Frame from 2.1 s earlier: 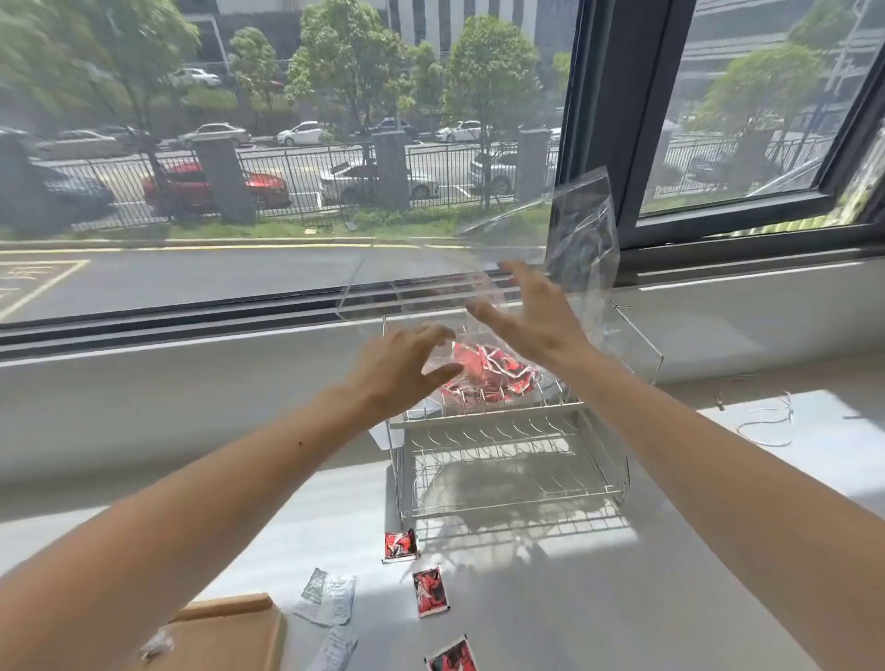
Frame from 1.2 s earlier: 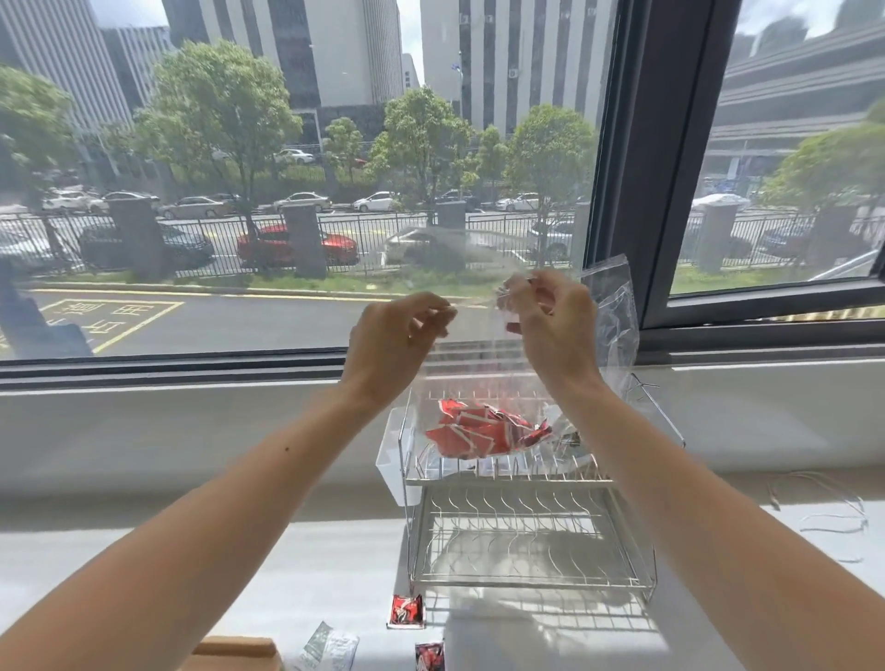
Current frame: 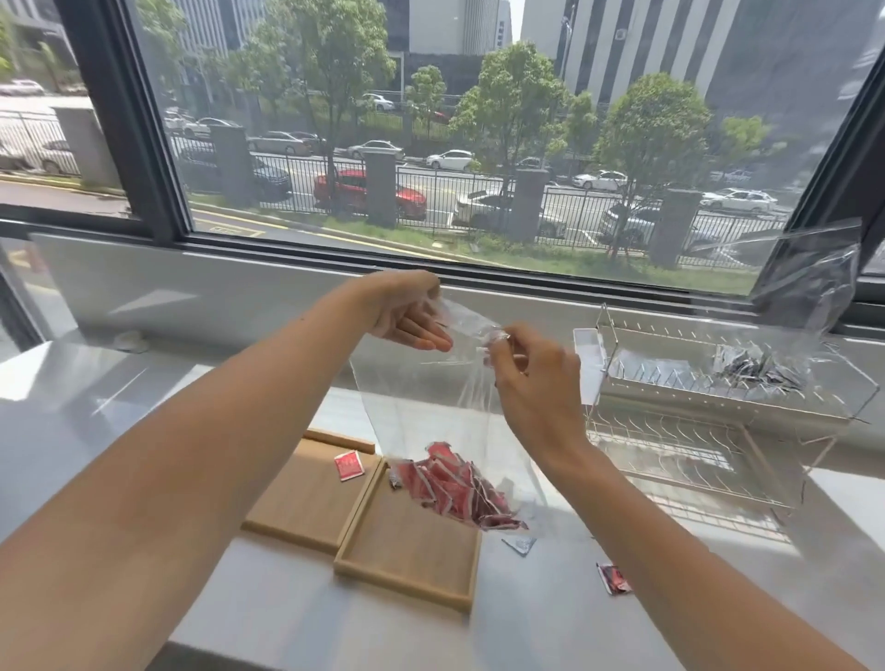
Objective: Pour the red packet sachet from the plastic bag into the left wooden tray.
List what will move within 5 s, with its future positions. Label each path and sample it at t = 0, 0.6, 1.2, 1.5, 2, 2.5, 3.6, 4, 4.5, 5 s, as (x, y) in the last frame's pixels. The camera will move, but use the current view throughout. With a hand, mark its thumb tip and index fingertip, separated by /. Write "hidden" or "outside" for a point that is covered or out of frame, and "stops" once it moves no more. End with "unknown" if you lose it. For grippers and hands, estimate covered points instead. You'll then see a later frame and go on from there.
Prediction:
clear plastic bag: (440, 415) (385, 439) (394, 483) (386, 488) (423, 476) (411, 471) (327, 461) (331, 450) (337, 432) (345, 427)
pile of red sachets: (454, 488) (390, 475) (402, 542) (408, 546) (475, 515) (473, 492) (373, 474) (371, 462) (348, 450) (344, 448)
left hand: (432, 306)/(438, 332) (382, 316)/(390, 334) (389, 348)/(396, 365) (356, 361)/(361, 377) (390, 371)/(387, 381) (346, 388)/(353, 391) (256, 392)/(263, 396) (255, 397)/(264, 398) (260, 387)/(270, 386) (267, 386)/(276, 385)
right hand: (496, 338)/(484, 345) (428, 435)/(420, 419) (418, 518)/(406, 530) (433, 536)/(425, 541) (507, 507)/(499, 505) (519, 470)/(501, 479) (434, 438)/(425, 452) (440, 417)/(430, 424) (443, 406)/(430, 412) (451, 402)/(437, 409)

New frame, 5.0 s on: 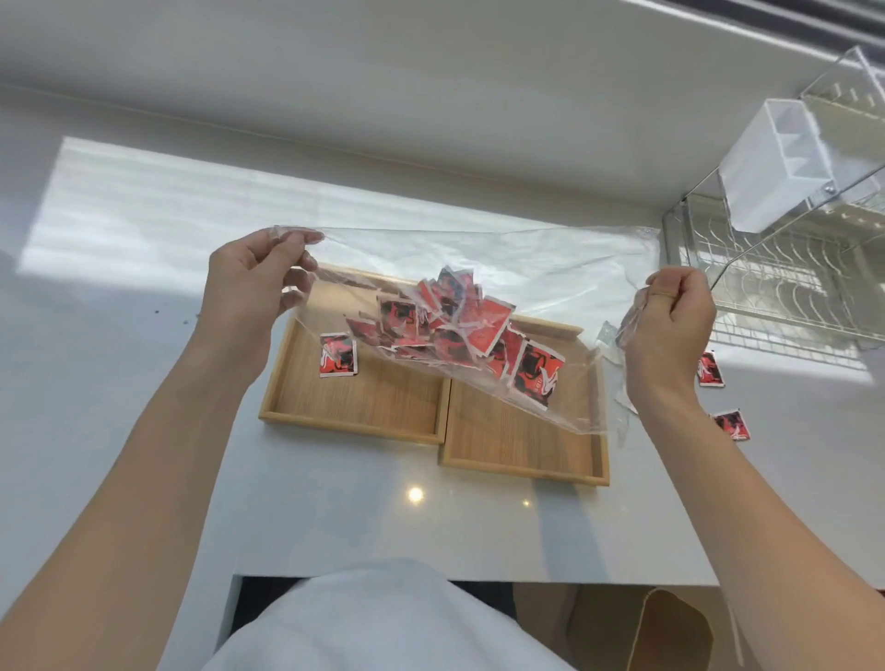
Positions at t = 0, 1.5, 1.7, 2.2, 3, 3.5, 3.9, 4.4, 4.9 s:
clear plastic bag: (470, 311) (513, 290) (513, 282) (507, 285) (488, 264) (448, 294) (447, 272) (473, 263) (481, 272)
pile of red sachets: (454, 332) (367, 332) (371, 344) (367, 340) (375, 347) stops
left hand: (300, 236)/(323, 235) (317, 228)/(340, 224) (306, 226)/(330, 220) (290, 260)/(315, 258) (264, 251)/(285, 233) (253, 244)/(272, 252) (254, 244)/(273, 250) (279, 275)/(298, 280) (284, 261)/(303, 254)
right hand: (659, 268)/(640, 282) (739, 242)/(717, 260) (727, 227)/(706, 248) (717, 199)/(697, 219) (677, 154)/(661, 204) (579, 245)/(579, 262) (571, 310)/(587, 273) (598, 225)/(605, 209) (627, 247)/(639, 227)

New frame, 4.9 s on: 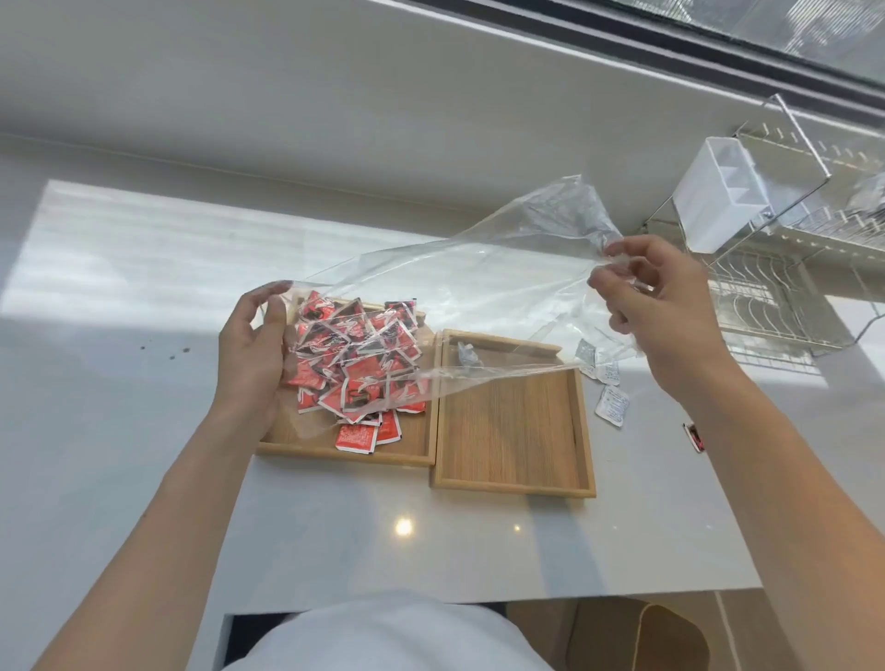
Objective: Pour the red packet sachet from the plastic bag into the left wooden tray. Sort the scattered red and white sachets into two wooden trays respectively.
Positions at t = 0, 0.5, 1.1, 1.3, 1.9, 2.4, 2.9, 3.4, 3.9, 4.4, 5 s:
clear plastic bag: (463, 297) (471, 329) (529, 320) (542, 311) (548, 257) (488, 246) (471, 271) stops
left hand: (276, 294)/(294, 286) (320, 277)/(342, 270) (397, 284)/(405, 300) (439, 316)/(439, 321) (432, 293)/(430, 286) (410, 257)/(398, 246) (423, 250)/(393, 211) (480, 263)/(470, 233) (483, 262)/(468, 234) (568, 305)/(557, 279) (635, 397)/(626, 370)
right hand: (595, 271)/(603, 253) (621, 307)/(605, 317) (679, 348)/(674, 328) (692, 348)/(693, 328) (666, 297)/(668, 267) (590, 264)/(591, 249) (558, 267)/(572, 253) (497, 274)/(504, 244) (507, 270)/(511, 247) (621, 310)/(629, 282) (724, 407)/(736, 379)

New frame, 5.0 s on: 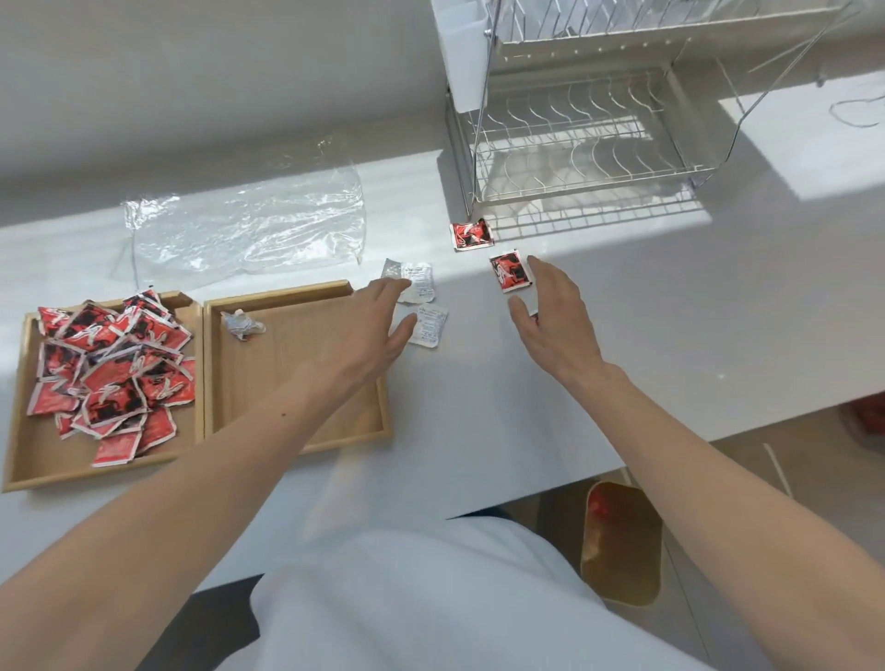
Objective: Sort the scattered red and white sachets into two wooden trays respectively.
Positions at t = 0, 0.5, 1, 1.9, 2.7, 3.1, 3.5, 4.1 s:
red sachet: (539, 317) (539, 317) (538, 324) (527, 319) (523, 321) (522, 322) (520, 323) (518, 283)
white sachet: (427, 325) (427, 325) (433, 330) (432, 344) (431, 345) (433, 344) (430, 346) (423, 286)
left hand: (409, 318)/(403, 288) (430, 332)/(433, 296) (436, 347)/(436, 306) (438, 350)/(432, 320) (437, 351)/(432, 320) (437, 350)/(432, 320) (439, 342)/(426, 322) (425, 293)/(418, 267)
right hand: (516, 298)/(533, 259) (535, 318)/(556, 290) (532, 322)/(555, 304) (522, 321)/(538, 300) (518, 323)/(534, 302) (518, 323)/(533, 302) (514, 322)/(527, 312) (513, 287)/(522, 259)

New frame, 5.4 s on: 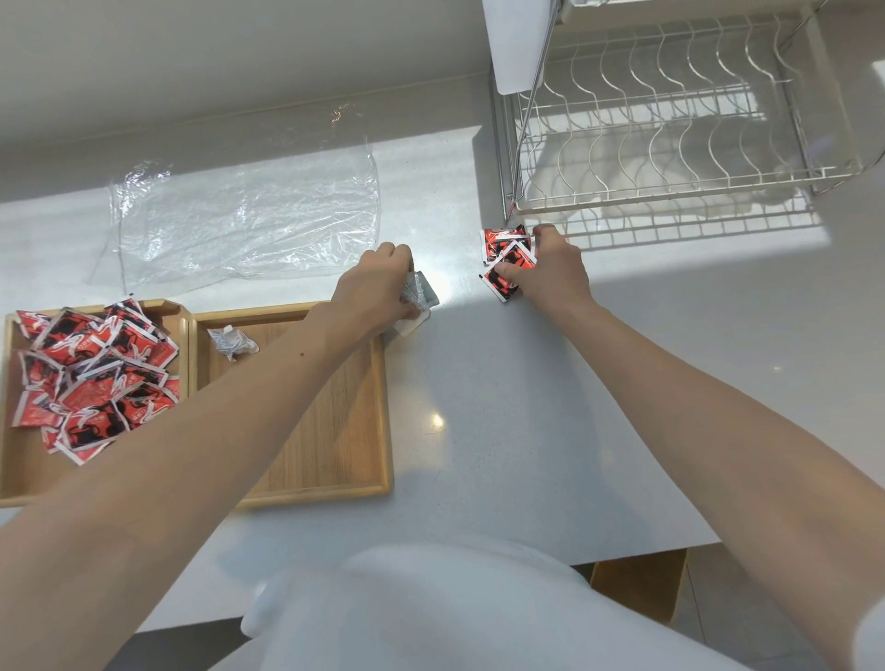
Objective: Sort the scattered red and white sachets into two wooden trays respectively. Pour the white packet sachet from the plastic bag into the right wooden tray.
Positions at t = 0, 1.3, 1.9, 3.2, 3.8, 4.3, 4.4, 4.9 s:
red sachet: (502, 278) (345, 389) (312, 391) (142, 456) (150, 457) stops
red sachet: (516, 257) (352, 364) (319, 363) (137, 434) hidden hidden hidden hidden
red sachet: (502, 241) (319, 367) (280, 368) (108, 443) hidden hidden hidden hidden
white sachet: (411, 311) (210, 435) (244, 464) stops
white sachet: (420, 291) (211, 424) (241, 461) (223, 442) hidden hidden hidden hidden
left hand: (413, 312)/(401, 273) (207, 446)/(195, 412) (242, 460)/(231, 442) (63, 505)/outside (42, 464)/(5, 424) (154, 245)/(120, 159) (250, 158)/(201, 47) unknown
right hand: (500, 267)/(529, 245) (333, 382)/(342, 365) (304, 377)/(308, 362) (121, 457)/(139, 421) (124, 427)/(148, 400) (301, 232)/(322, 147) (423, 141)/(451, 13) unknown

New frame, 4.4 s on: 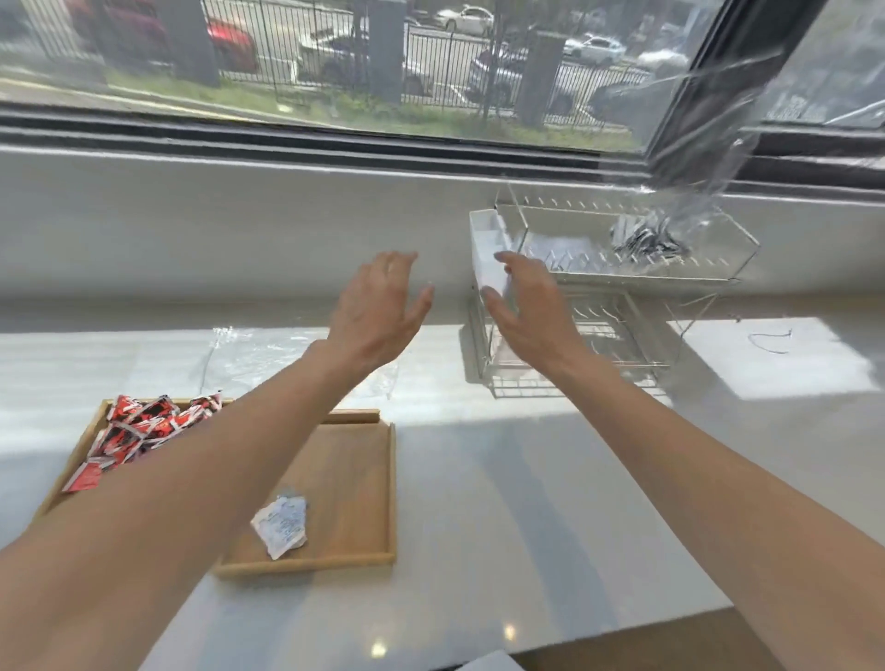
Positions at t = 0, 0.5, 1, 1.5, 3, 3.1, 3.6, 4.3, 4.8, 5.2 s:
clear plastic bag: (673, 173) (673, 173) (673, 173) (678, 152) (357, 301) (333, 317) (289, 352) (355, 412) (390, 448) (386, 450)
pile of white sachets: (649, 237) (649, 237) (649, 237) (660, 236) (369, 375) (345, 377) (334, 409) (421, 420) (437, 437) (410, 458)
left hand: (426, 286)/(410, 255) (698, 130)/(670, 92) (713, 141)/(701, 105) (679, 128)/(676, 107) (369, 142)/(360, 121) (351, 165)/(347, 120) (311, 189)/(302, 134) (252, 310)/(243, 312) (248, 424)/(252, 428) (253, 413)/(231, 421)
right hand: (487, 289)/(496, 258) (762, 163)/(791, 127) (748, 147)/(775, 135) (741, 128)/(736, 132) (407, 275)/(396, 268) (375, 306)/(369, 297) (396, 389)/(398, 410) (452, 404)/(445, 409) (486, 377)/(481, 387) (477, 368)/(467, 382)

